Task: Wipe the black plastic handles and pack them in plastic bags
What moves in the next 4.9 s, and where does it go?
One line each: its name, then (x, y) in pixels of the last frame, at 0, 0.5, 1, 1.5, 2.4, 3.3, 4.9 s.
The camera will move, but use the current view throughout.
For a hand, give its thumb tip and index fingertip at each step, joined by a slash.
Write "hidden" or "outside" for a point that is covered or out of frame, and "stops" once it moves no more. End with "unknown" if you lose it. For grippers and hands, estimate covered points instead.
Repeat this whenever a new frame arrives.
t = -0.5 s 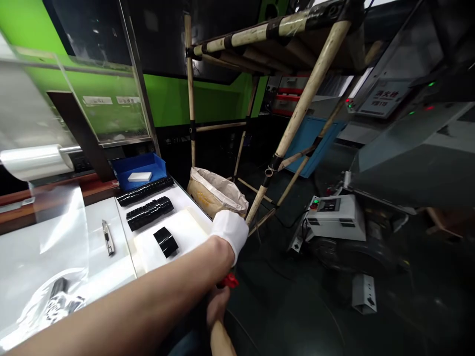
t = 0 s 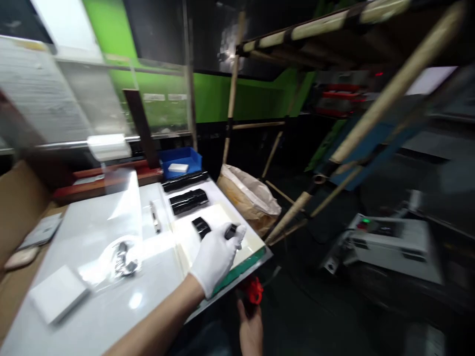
black plastic handle: (121, 260) (121, 260) (121, 260) (119, 264) (114, 307) (108, 312) (106, 308)
black plastic handle: hidden (115, 323) (125, 239) (116, 238) (125, 266) (119, 270) (116, 265)
utility knife: (155, 217) (155, 217) (155, 217) (155, 217) (155, 217) (149, 211) (136, 221)
red air blow gun: (255, 291) hidden hidden hidden (209, 298) hidden hidden
right hand: (244, 291)/(246, 293) (134, 337)/(125, 338) (112, 230)/(120, 232) (126, 273)/(128, 274) (129, 312)/(128, 319) (145, 217)/(151, 214) (128, 237)/(129, 227)

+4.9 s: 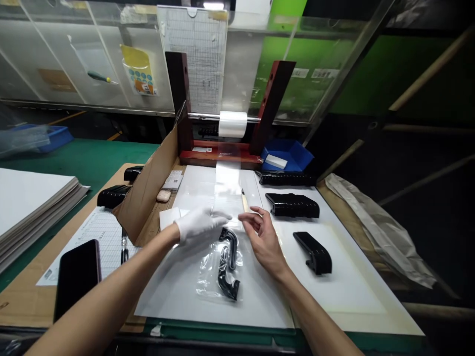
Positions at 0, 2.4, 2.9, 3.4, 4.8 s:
black plastic handle: (225, 282) outside hidden hidden hidden
black plastic handle: (232, 243) outside hidden hidden hidden
black plastic handle: hidden hidden hidden (314, 254) (128, 316)
left hand: (230, 221)/(231, 216) outside unknown

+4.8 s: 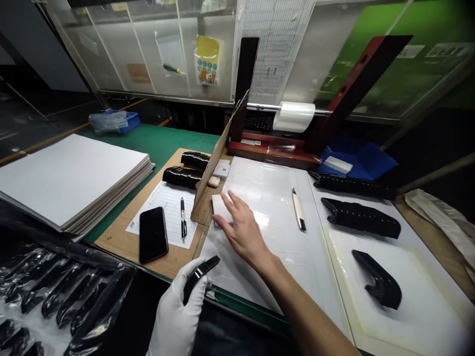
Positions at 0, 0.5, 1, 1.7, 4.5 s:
black plastic handle: (199, 274) hidden hidden (230, 319) hidden
white sponge block: (220, 207) (256, 292) (256, 296) (253, 283) hidden
left hand: (207, 277)/(206, 263) (262, 289)/(265, 280) unknown
right hand: (218, 220)/(223, 201) (275, 303)/(265, 276) (258, 320)/(248, 292) (258, 315)/(243, 297) unknown

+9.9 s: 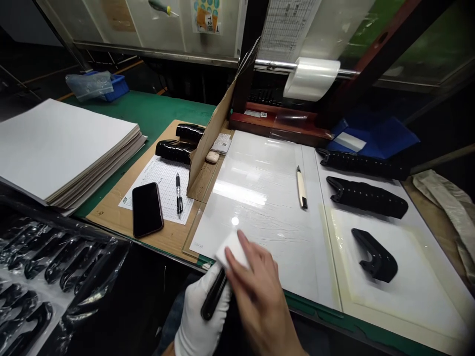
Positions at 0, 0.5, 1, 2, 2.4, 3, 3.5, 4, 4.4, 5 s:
black plastic handle: (214, 294) (214, 262) outside (292, 255) (249, 235) (228, 234) (283, 222) (284, 218) (277, 221) (277, 221)
white sponge block: (233, 251) (208, 176) stops
roll of clear plastic film: (312, 79) (312, 79) (312, 79) (312, 79) (312, 79) (313, 75) (323, 74) (311, 78) stops
left hand: (227, 281)/(228, 255) (233, 259)/(233, 253) unknown
right hand: (239, 264)/(228, 241) (285, 304)/(279, 290) (396, 337)/(391, 332) unknown

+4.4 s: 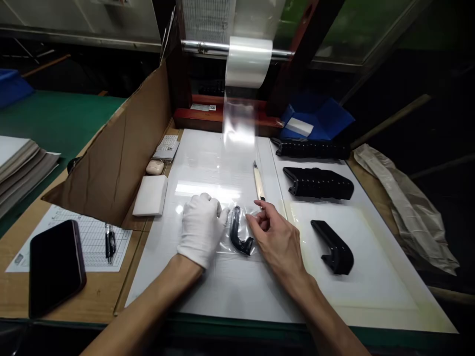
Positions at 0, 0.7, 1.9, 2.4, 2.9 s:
black plastic handle: hidden (347, 255) hidden hidden outside
white sponge block: (151, 195) (151, 195) (151, 196) (216, 336) (239, 317)
left hand: (225, 205)/(219, 214) (313, 289)/(292, 260) unknown
right hand: (251, 214)/(253, 204) (335, 336)/(328, 320) (124, 236)/(129, 217) outside/(218, 350) outside/(210, 352)

